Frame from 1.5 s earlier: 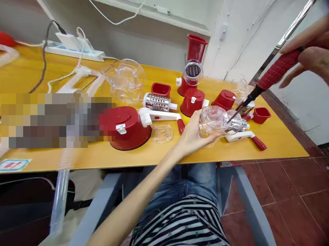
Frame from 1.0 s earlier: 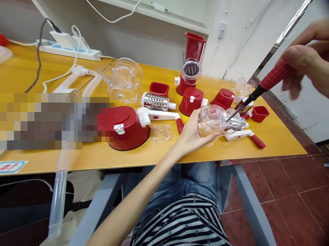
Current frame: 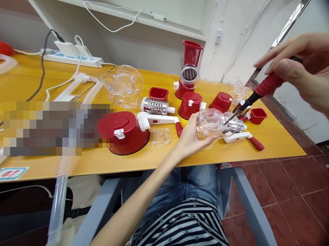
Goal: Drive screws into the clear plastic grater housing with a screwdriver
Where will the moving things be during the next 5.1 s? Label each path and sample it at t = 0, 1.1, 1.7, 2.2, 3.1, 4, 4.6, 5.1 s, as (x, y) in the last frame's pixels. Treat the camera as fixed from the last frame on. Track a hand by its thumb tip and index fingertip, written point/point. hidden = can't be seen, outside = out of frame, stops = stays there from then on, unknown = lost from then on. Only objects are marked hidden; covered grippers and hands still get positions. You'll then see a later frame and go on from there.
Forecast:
red-handled screwdriver: (260, 91) (257, 84) (258, 85) (258, 85) (260, 85) (258, 83) (257, 81) (260, 81)
right hand: (270, 64)/(270, 65) (268, 68)/(274, 48) (267, 67)/(277, 45) unknown

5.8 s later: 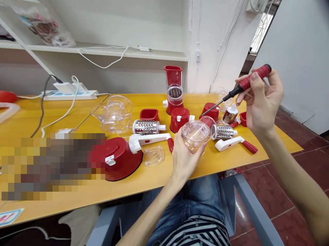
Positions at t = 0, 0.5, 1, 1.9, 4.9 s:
red-handled screwdriver: (241, 87) (242, 109) (233, 105) (212, 93) hidden
clear plastic grater housing: (197, 135) (198, 138) (203, 138) (205, 134) (194, 129)
left hand: (205, 144)/(186, 126) (209, 151)/(184, 131) (204, 143)/(198, 123) (215, 149)/(204, 117) (204, 149)/(193, 115)
right hand: (250, 75)/(252, 77) (254, 102)/(255, 103) (249, 95)/(246, 99) (213, 83)/(221, 83) unknown

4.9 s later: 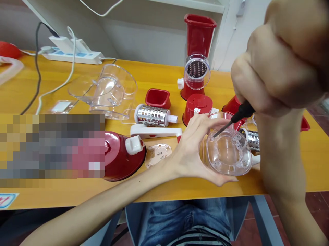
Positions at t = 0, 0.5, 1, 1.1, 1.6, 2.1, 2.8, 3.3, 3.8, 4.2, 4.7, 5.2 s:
left hand: (238, 189)/(231, 127) (234, 192)/(227, 128) (234, 186)/(227, 127) (233, 188)/(226, 127) (230, 190)/(225, 129) (231, 191)/(223, 128) (231, 186)/(224, 127) (231, 186)/(224, 128) (232, 185)/(225, 126) (234, 186)/(224, 127) (234, 186)/(224, 128) (233, 188)/(224, 125)

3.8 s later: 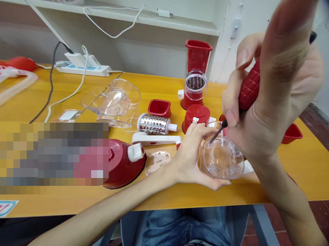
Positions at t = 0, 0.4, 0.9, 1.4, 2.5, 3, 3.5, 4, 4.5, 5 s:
red-handled screwdriver: (248, 92) (244, 78) hidden (246, 77) (264, 75) (245, 78) (246, 81) (237, 78) hidden (237, 81)

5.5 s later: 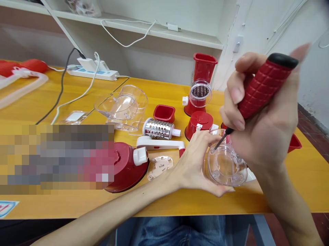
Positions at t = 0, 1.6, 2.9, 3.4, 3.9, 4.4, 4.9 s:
red-handled screwdriver: (254, 98) (266, 87) hidden (268, 151) outside hidden outside
left hand: (232, 198)/(224, 144) (230, 200)/(224, 143) (237, 195)/(225, 143) (235, 188)/(226, 146) (238, 192)/(235, 151) (233, 178)/(238, 144) (237, 183)/(241, 145)
right hand: (286, 53)/(239, 69) (310, 32)/(276, 54) unknown

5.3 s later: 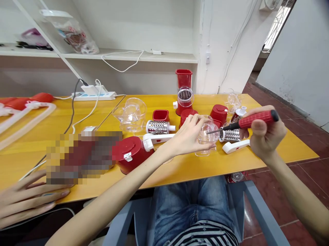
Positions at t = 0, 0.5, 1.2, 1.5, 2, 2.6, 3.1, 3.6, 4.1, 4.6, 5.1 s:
red-handled screwdriver: (244, 123) (240, 142) (244, 126) (251, 123) (258, 137) (252, 140) (264, 134) (241, 127) (247, 121) (232, 111) (219, 110)
left hand: (215, 146)/(213, 123) (215, 147)/(213, 124) (216, 145)/(214, 124) (215, 145)/(215, 124) (215, 146)/(218, 123) (220, 141)/(217, 124) (219, 143)/(219, 125) (221, 144)/(215, 123) (215, 148)/(215, 121) stops
right hand: (252, 120)/(243, 119) (241, 147)/(236, 135) (258, 123)/(247, 124) (265, 117)/(256, 120) (259, 133)/(260, 136) (249, 139)/(252, 136) (265, 133)/(264, 131) (256, 102)/(251, 120) (266, 104)/(254, 117) (231, 97)/(234, 108) (214, 99)/(220, 109)

